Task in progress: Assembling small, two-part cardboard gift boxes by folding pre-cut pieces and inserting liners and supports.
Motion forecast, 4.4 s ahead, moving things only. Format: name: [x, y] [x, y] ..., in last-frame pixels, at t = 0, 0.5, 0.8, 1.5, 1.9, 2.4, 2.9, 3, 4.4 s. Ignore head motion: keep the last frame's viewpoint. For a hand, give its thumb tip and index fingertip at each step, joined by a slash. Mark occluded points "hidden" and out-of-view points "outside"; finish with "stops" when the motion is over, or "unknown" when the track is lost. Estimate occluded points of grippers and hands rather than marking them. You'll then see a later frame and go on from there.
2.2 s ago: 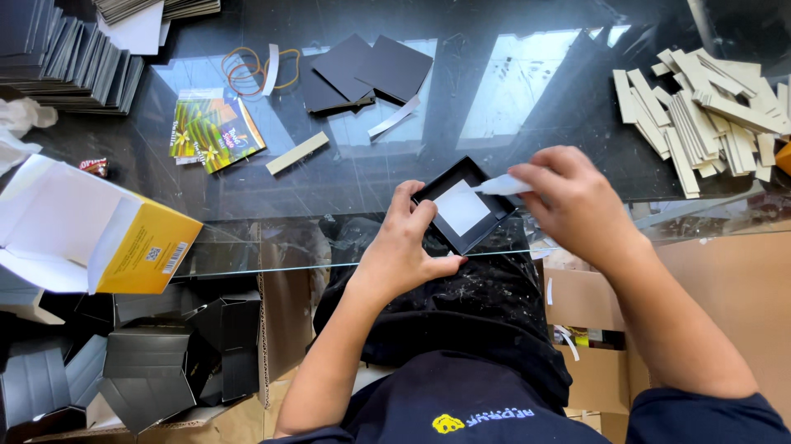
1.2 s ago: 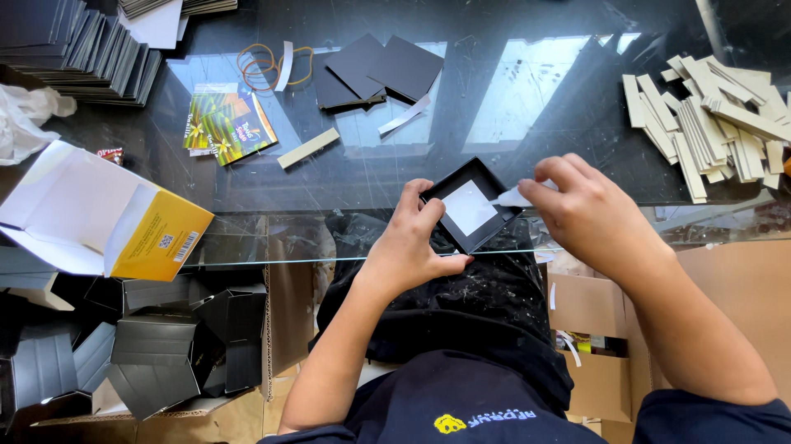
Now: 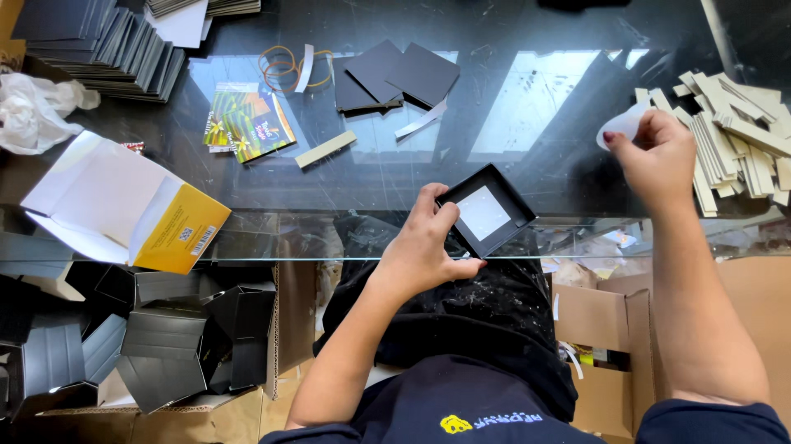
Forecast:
small black box tray: [486, 211] [481, 211] [484, 213] [476, 220] [482, 224] [485, 214] [486, 215] [484, 222] [480, 194]
black square liner card: [424, 74] [424, 74] [423, 73] [512, 176] [497, 198] [485, 207] [486, 215] [484, 222] hidden
left hand: [479, 267]/[452, 227] [476, 270]/[451, 225] [475, 269]/[450, 223] [477, 265]/[449, 227] [472, 266]/[453, 224] [473, 267]/[456, 224] [476, 267]/[459, 215] [491, 285]/[464, 214] [472, 201]/[465, 177]
right hand: [606, 136]/[623, 143] [516, 126]/[528, 105] [416, 93]/[445, 38] [552, 174]/[548, 148] [534, 197]/[528, 169] [520, 209]/[516, 185] [509, 216]/[507, 206] [512, 216]/[510, 203] [496, 191]/[481, 178]

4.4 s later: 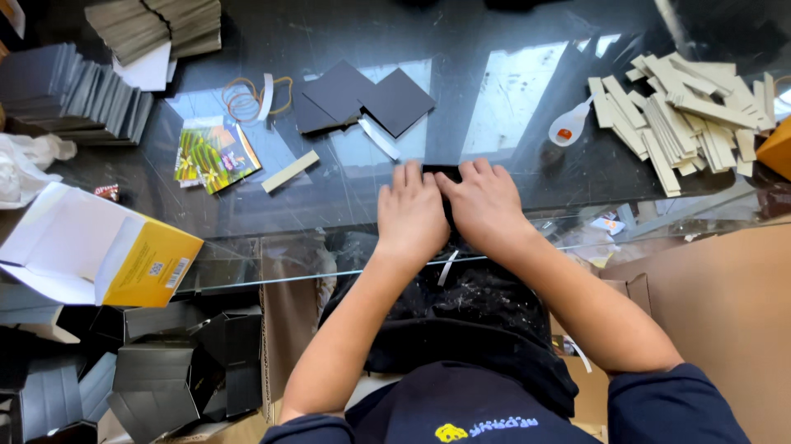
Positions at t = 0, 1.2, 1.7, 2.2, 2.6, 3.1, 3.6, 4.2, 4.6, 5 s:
small black box tray: [444, 197] [472, 184] [479, 184] [499, 187] [505, 195] [494, 199] [496, 201] [481, 203] [481, 205] [479, 190]
black square liner card: hidden [470, 186] [482, 187] [494, 187] [503, 196] [494, 198] [498, 203] [483, 206] [481, 207] [480, 194]
left hand: [435, 205]/[427, 182] [444, 197]/[448, 166] [464, 190]/[475, 176] [477, 188]/[484, 157] [479, 210]/[479, 172] [475, 227]/[465, 188] [475, 229]/[466, 190] [453, 200]/[467, 170] stops
right hand: [459, 193]/[444, 181] [485, 200]/[494, 195] [483, 201]/[492, 192] [496, 207]/[506, 214] [516, 216]/[520, 219] [525, 216]/[517, 183] [519, 233]/[524, 215] [510, 197]/[506, 187] [509, 199]/[511, 182] [513, 192]/[504, 173]

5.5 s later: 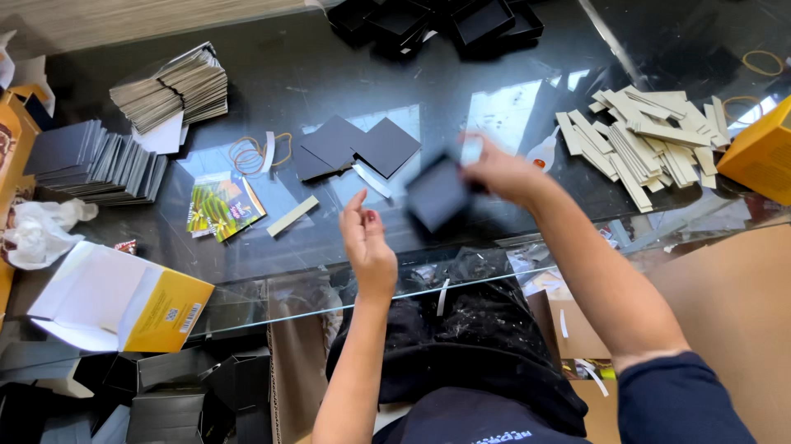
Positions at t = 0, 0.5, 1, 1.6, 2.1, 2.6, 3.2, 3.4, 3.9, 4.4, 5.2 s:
small black box tray: [439, 194] [478, 21] stops
black square liner card: [439, 194] [479, 22] stops
white tape backing strip: [372, 181] [372, 181] [372, 181] [385, 184] [396, 187] [398, 175] [388, 180] [386, 195] [388, 219] [387, 227] [401, 235]
left hand: [367, 221]/[366, 192] [436, 236]/[430, 223] [359, 153]/[351, 142] [375, 185]/[374, 183] [387, 194]/[394, 195] [390, 178]/[397, 188] [380, 161]/[384, 166] [382, 169]/[385, 170] [376, 221]/[382, 222] [378, 226]/[375, 203] [398, 228]/[399, 235]
right hand: [465, 190]/[451, 157] [422, 170]/[424, 157] [425, 168]/[425, 159] [405, 188]/[402, 176] [405, 183]/[411, 184] [405, 177]/[405, 182] [402, 170]/[401, 176] [392, 208]/[391, 212] [392, 204]/[390, 205] [397, 229]/[381, 216] [408, 233]/[412, 238]

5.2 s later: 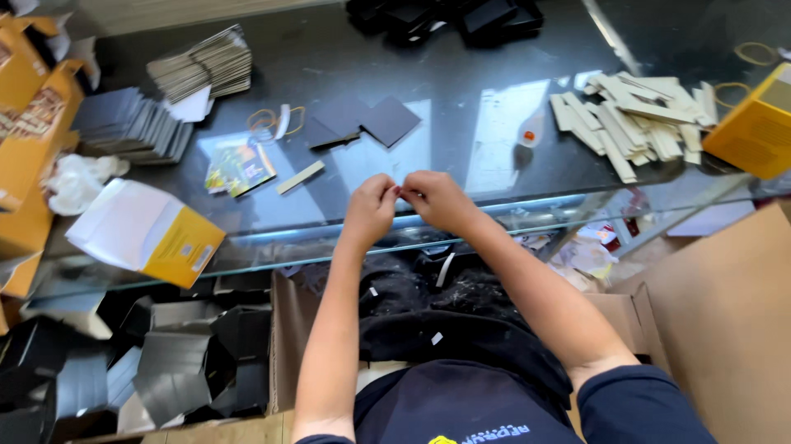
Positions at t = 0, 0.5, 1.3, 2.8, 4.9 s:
black and white box blank: hidden hidden hidden [181, 353] [272, 174]
left hand: [397, 187]/[398, 194] [388, 182]/[393, 191] [394, 310]/[394, 301] [199, 374]/[137, 380] [312, 246]/[255, 197]
right hand: [406, 192]/[409, 196] [403, 185]/[404, 191] [422, 316]/[413, 309] [419, 322]/[417, 317] unknown

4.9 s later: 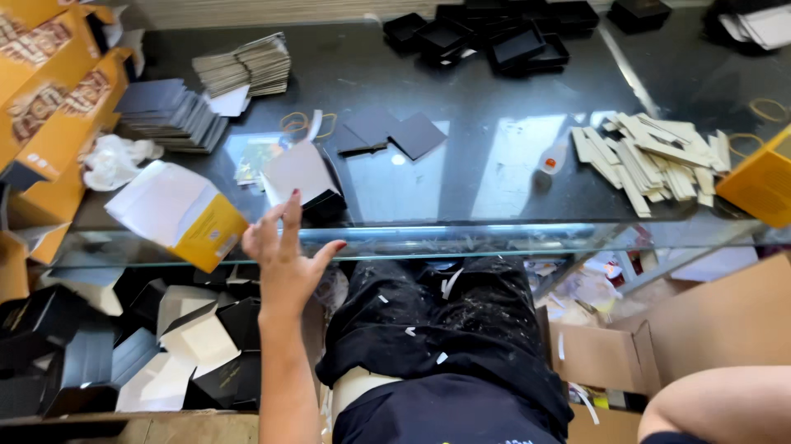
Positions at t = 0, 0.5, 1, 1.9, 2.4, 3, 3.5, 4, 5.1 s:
black and white box blank: [303, 183] [303, 183] [303, 183] [303, 183] [303, 183] [303, 183] [307, 169] [309, 188] [448, 187]
black and white box blank: hidden hidden hidden hidden hidden hidden hidden [285, 191] [269, 188]
short beige cardboard strip: hidden hidden [615, 87] [442, 191] [440, 191] [335, 151] stops
left hand: [341, 246]/[296, 193] [273, 273]/[261, 237] [231, 235]/[225, 214] unknown

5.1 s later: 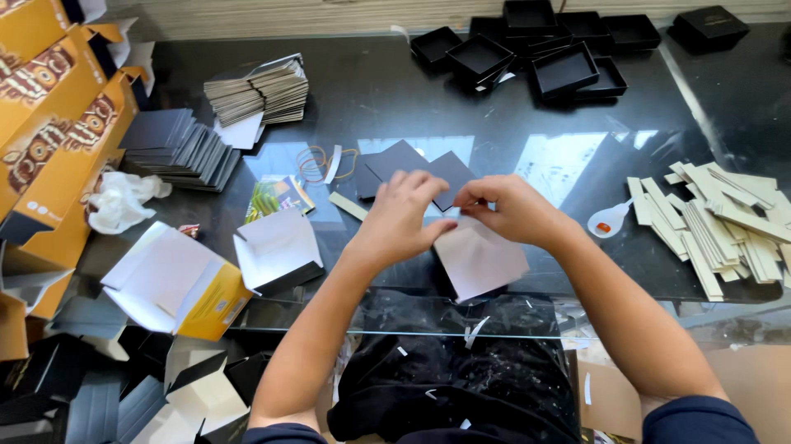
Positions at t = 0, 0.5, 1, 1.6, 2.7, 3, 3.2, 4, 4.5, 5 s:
black and white box blank: [478, 257] [472, 265] [467, 271] [459, 261] [476, 285] [458, 261] [458, 276] [451, 261] [461, 278] [458, 286]
left hand: [453, 222]/[449, 198] [442, 231]/[443, 231] [433, 245]/[432, 236] [419, 254]/[414, 261] [435, 261]/[431, 251] [420, 260]/[409, 264] [429, 258]/[411, 253] [417, 250]/[410, 253] [423, 242]/[431, 238] [433, 255]/[428, 242]
right hand: [469, 210]/[461, 208] [462, 222]/[462, 220] [464, 227]/[460, 228] [466, 242]/[463, 225] [470, 251]/[466, 244] [475, 235]/[464, 216] [468, 232]/[461, 235] [463, 235]/[457, 222] [458, 232]/[447, 229] [458, 233]/[453, 232]

